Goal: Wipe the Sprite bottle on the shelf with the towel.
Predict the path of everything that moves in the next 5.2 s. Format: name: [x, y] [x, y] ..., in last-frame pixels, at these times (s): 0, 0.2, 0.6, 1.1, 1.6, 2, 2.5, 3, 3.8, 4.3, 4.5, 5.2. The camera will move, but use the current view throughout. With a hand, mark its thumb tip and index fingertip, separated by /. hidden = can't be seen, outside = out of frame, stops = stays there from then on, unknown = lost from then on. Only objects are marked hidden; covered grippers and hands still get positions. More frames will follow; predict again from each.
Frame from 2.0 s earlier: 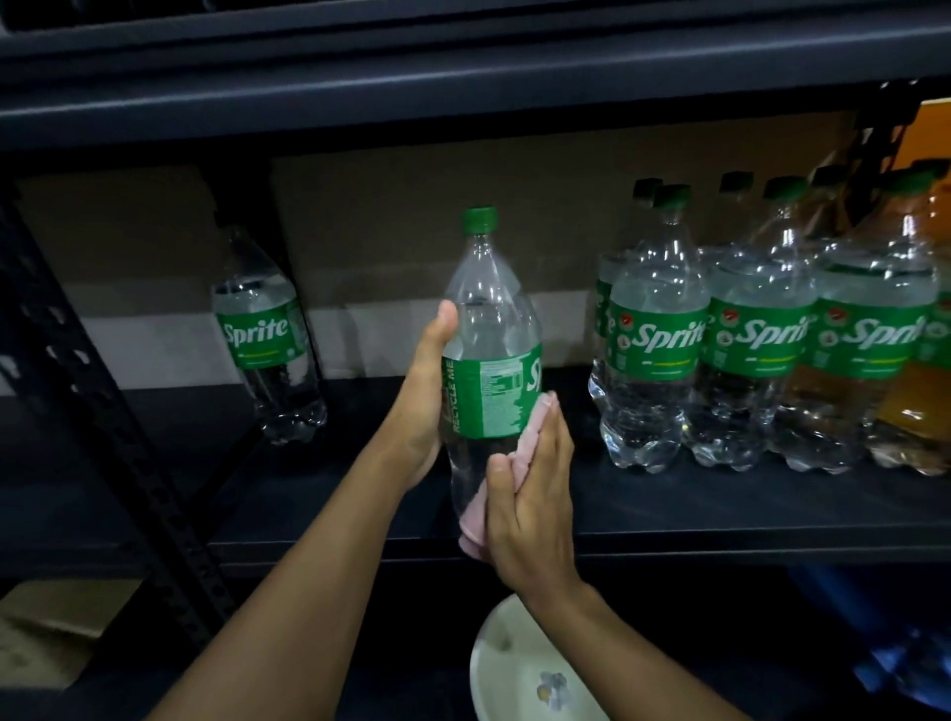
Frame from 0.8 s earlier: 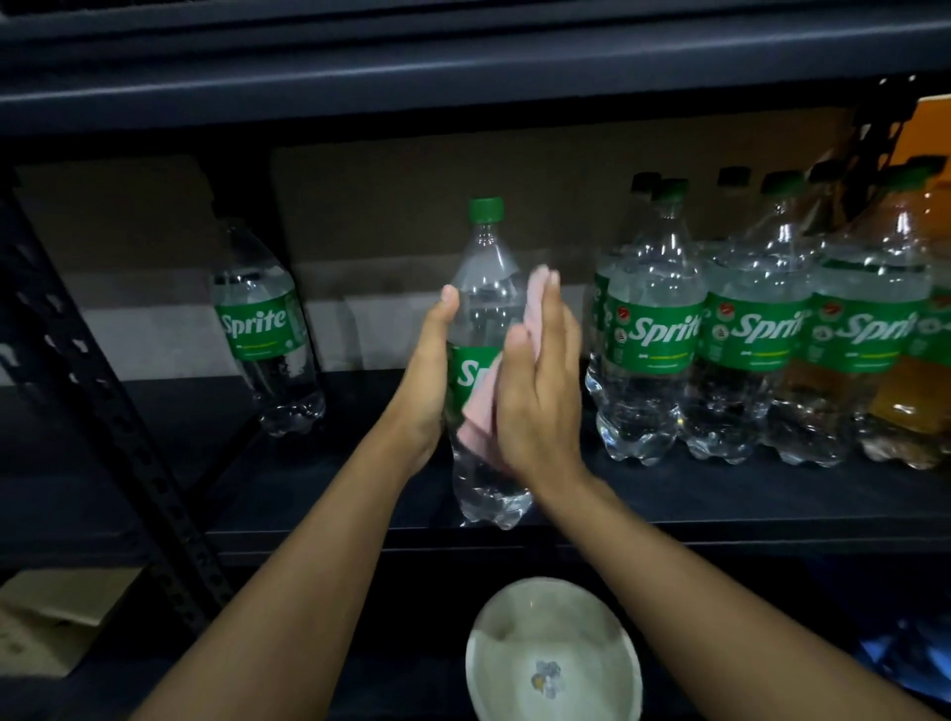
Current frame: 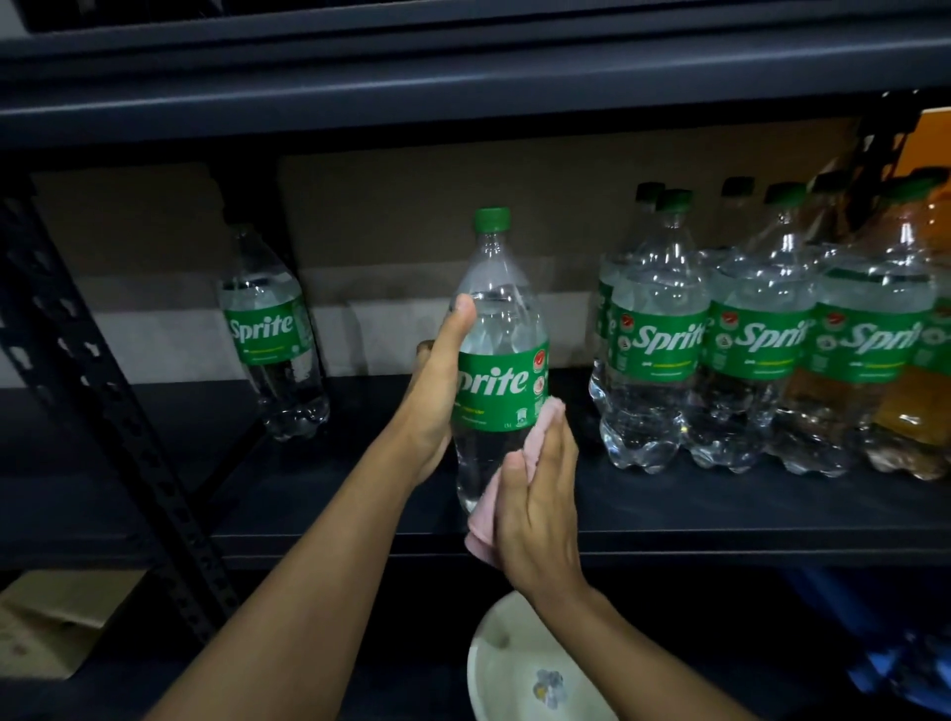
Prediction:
clear Sprite bottle with green label: [499, 379] [494, 378] [489, 379] [495, 378] [488, 378] [490, 374] [449, 358] [485, 388] [471, 393] [497, 373] [502, 370] [519, 337]
pink towel: [508, 483] [504, 396] [501, 342] [498, 445] [494, 360] [508, 491] [495, 423] [549, 423] [666, 458] [655, 516] [702, 540] [671, 521]
left hand: [477, 288]/[495, 321] [457, 299]/[515, 321] [487, 293]/[495, 325] [466, 294]/[507, 323] [433, 314]/[499, 321] [535, 414]/[484, 368] [440, 319]/[526, 362] [469, 330]/[543, 368] [495, 358]/[435, 384] [549, 388]/[455, 353] [551, 396]/[451, 347] [513, 433]/[493, 425]
right hand: [517, 449]/[560, 394] [528, 327]/[550, 274] [513, 315]/[536, 261] [516, 398]/[562, 340] [517, 306]/[530, 257] [543, 428]/[540, 386] [503, 415]/[493, 356] [593, 415]/[579, 355] [715, 422]/[702, 400] [605, 500]/[624, 496] [584, 481]/[607, 463] [524, 434]/[544, 423]

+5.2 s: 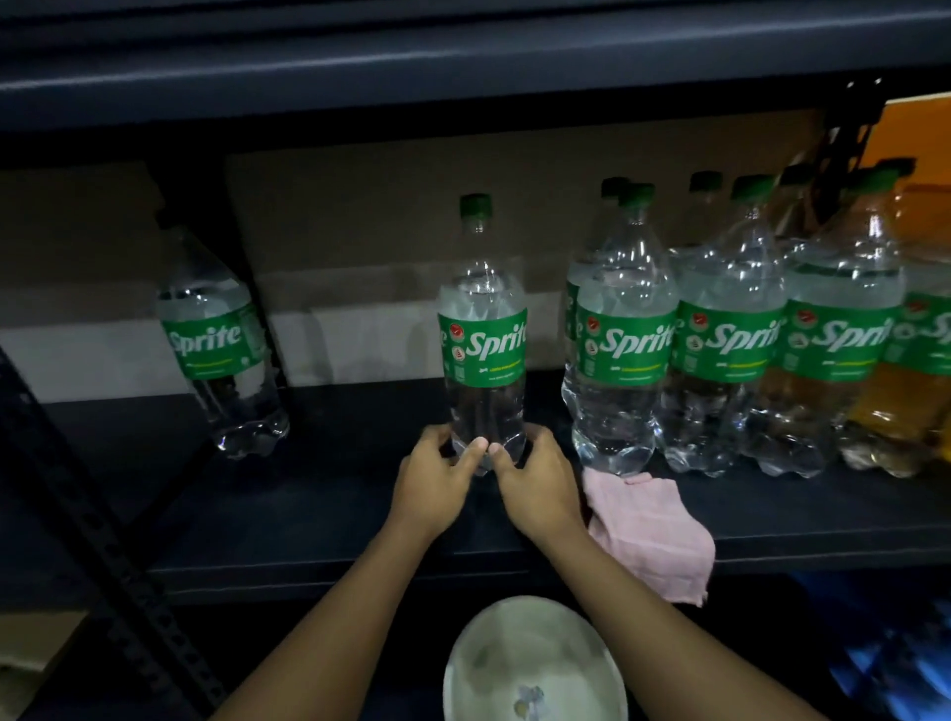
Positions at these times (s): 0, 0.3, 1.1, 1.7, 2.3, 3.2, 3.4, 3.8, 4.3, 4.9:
clear Sprite bottle with green label: [484, 342] [514, 320] [527, 312] [537, 304] stops
clear Sprite bottle with green label: [215, 340] [215, 340] [215, 340] [215, 340] [215, 341] [382, 381] [445, 391] [491, 387] [502, 401] [502, 401]
pink towel: [651, 534] [651, 534] [651, 534] [651, 534] [651, 534] [651, 534] [651, 534] [603, 530] [637, 506] [617, 537]
left hand: [481, 443]/[461, 435] [508, 412]/[500, 411] [516, 400]/[503, 388] [432, 422]/[433, 413] [205, 426]/[177, 419] [397, 490]/[362, 458] [465, 502]/[424, 455] [505, 498]/[471, 450] [461, 451]/[451, 453] [631, 552]/[596, 546]
right hand: [492, 444]/[514, 431] [519, 414]/[534, 412] [527, 410]/[544, 409] [456, 442]/[447, 432] [225, 435]/[262, 393] [402, 486]/[428, 437] [468, 498]/[488, 445] [577, 496]/[609, 476] [671, 468]/[663, 475] [620, 488]/[599, 495]

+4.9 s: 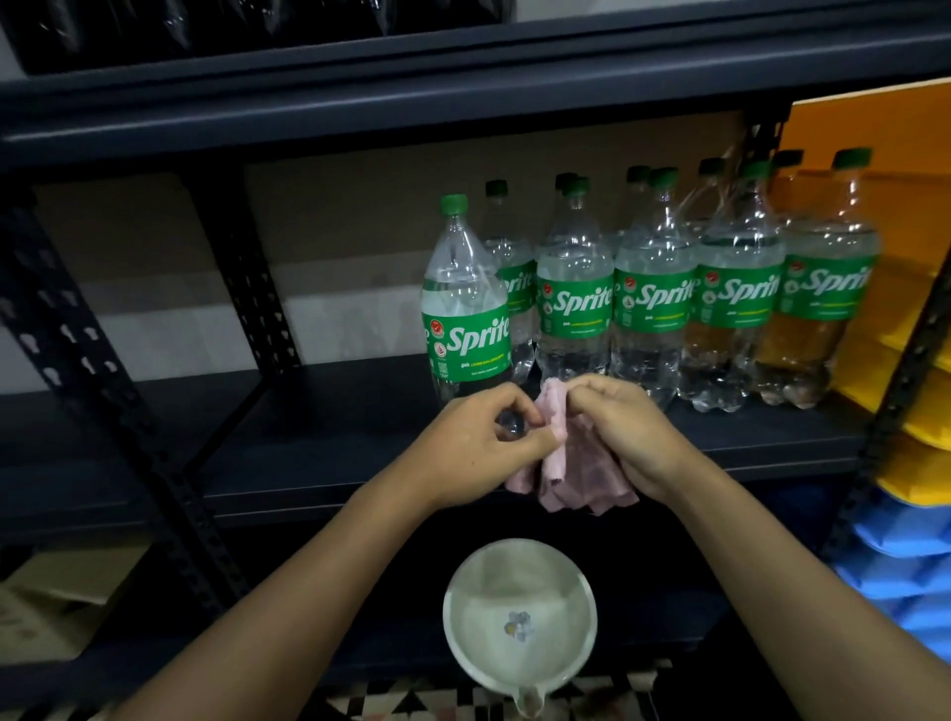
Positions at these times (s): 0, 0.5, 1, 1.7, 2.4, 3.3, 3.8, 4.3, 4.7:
clear Sprite bottle with green label: [467, 336] [467, 336] [467, 336] [467, 336] [467, 336] [464, 350] [462, 352] [457, 340] [447, 342]
pink towel: [572, 458] [528, 453] [474, 457] [516, 418] [555, 349] [435, 210] [428, 217] [490, 420] [466, 234]
left hand: [559, 435]/[537, 434] [491, 413]/[477, 430] [459, 423]/[443, 428] [528, 345]/[523, 355] [408, 267]/[420, 278] [412, 299]/[464, 301] [417, 301]/[464, 304] [412, 308]/[452, 312] [411, 305]/[454, 306]
right hand: [562, 405]/[545, 409] [544, 408]/[527, 378] [498, 435]/[524, 433] [547, 411]/[523, 378] [553, 310]/[533, 295] [425, 222]/[437, 161] [403, 219]/[397, 201] [445, 444]/[469, 394] [439, 243]/[460, 195]

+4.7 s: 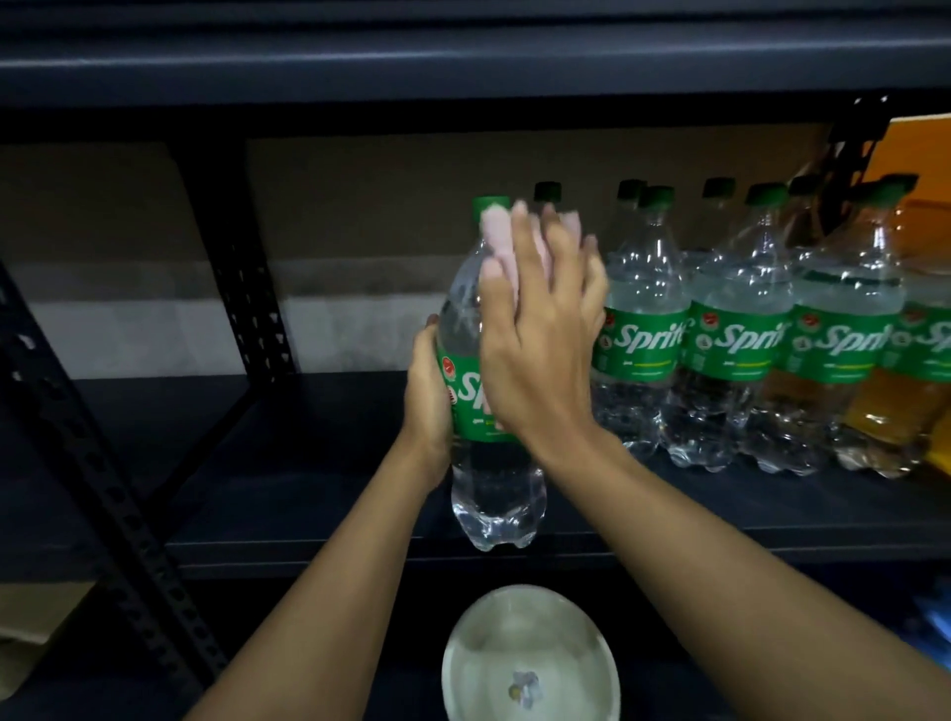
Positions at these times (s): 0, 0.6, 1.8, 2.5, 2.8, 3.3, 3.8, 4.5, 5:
clear Sprite bottle with green label: [487, 381] [495, 396] [503, 392] [525, 387] [525, 393] [524, 384] [525, 393] [522, 388] [520, 385]
pink towel: [516, 245] [521, 476] [515, 321] [518, 470] [506, 302] [521, 431] [517, 299] [519, 436] [526, 319]
left hand: [441, 328]/[496, 334] [418, 321]/[494, 330] [423, 307]/[502, 328] [433, 293]/[498, 319] [425, 292]/[495, 319] [468, 292]/[496, 324] [445, 298]/[500, 313] [474, 303]/[485, 333] [495, 294]/[500, 318]
right hand: [500, 260]/[528, 198] [508, 469]/[565, 411] [524, 273]/[531, 233] [509, 459]/[563, 401] [506, 262]/[528, 202] [494, 448]/[556, 390] [529, 225]/[529, 187] [517, 415]/[571, 355] [512, 332]/[552, 277]

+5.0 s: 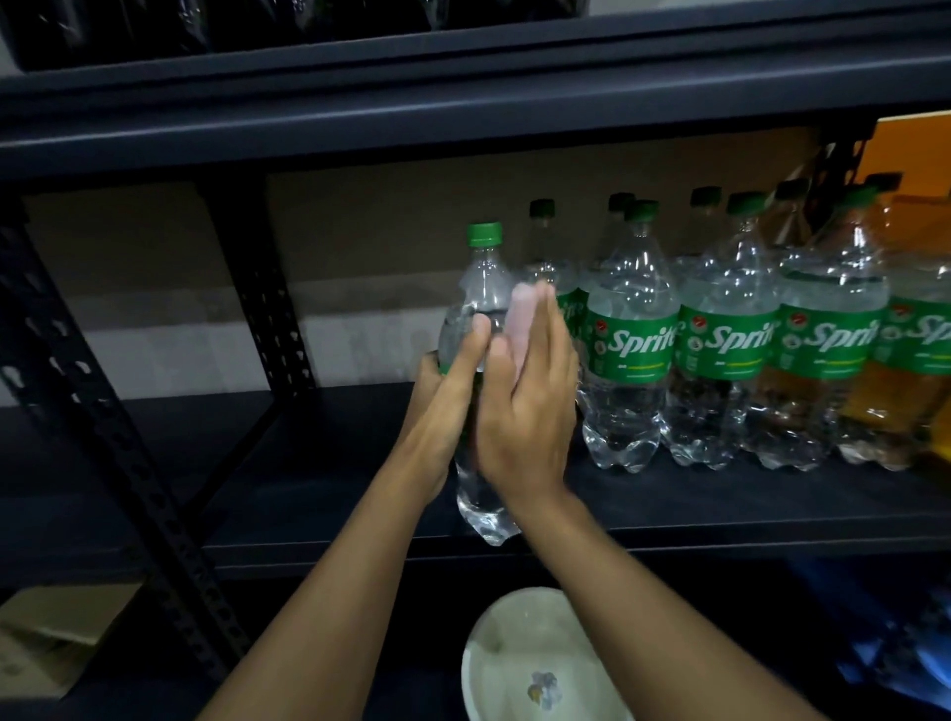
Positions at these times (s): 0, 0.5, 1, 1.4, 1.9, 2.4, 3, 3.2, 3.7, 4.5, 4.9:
clear Sprite bottle with green label: [484, 388] [490, 388] [488, 387] [485, 390] [485, 389] [483, 393] [458, 398] [455, 404] [475, 409] [488, 396] [509, 375]
pink towel: [517, 330] [515, 391] [527, 381] [516, 397] [523, 392] [505, 351] [544, 490] [582, 492] [624, 464] [734, 445] [751, 520]
left hand: [486, 309]/[497, 329] [467, 312]/[483, 333] [470, 299]/[486, 324] [473, 306]/[494, 330] [483, 312]/[479, 341] [463, 337]/[490, 345] [426, 359]/[464, 387] [394, 352]/[481, 381] [452, 347]/[531, 399] [527, 373]/[460, 399] [562, 392]/[484, 380]
right hand: [504, 342]/[540, 290] [506, 377]/[549, 319] [505, 396]/[551, 339] [509, 369]/[547, 314] [497, 407]/[551, 345] [505, 312]/[527, 264] [535, 433]/[518, 415] [568, 461]/[555, 419] [608, 434]/[575, 405] [702, 435]/[714, 414] [629, 497]/[643, 489]

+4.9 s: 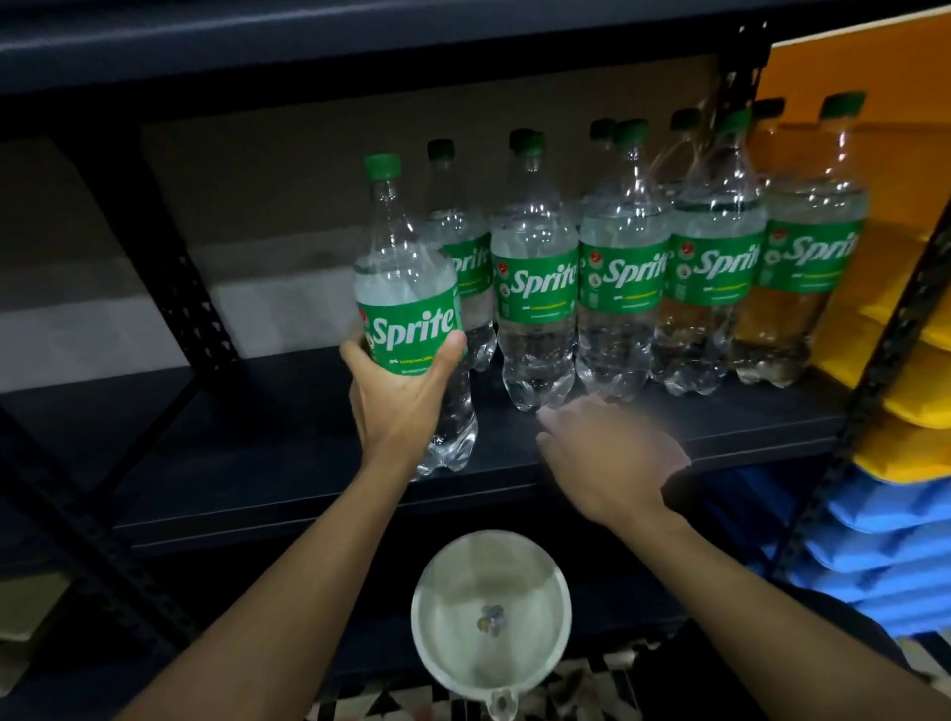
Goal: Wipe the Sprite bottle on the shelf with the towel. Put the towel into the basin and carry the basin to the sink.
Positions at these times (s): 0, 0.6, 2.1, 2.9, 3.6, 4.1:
clear Sprite bottle with green label: [412, 324] [424, 321] [455, 297] stops
pink towel: [646, 442] [611, 449] [590, 441] [535, 504] [485, 631] [494, 647]
left hand: [459, 335]/[386, 331] [441, 440]/[410, 414] [559, 407]/[525, 423] [505, 477]/[486, 468] [462, 558]/[478, 579] [488, 580]/[487, 603]
right hand: [542, 434]/[559, 426] [459, 427]/[477, 407] [599, 415]/[628, 402] [529, 480]/[540, 471] [460, 573]/[464, 580] [487, 581]/[484, 596]

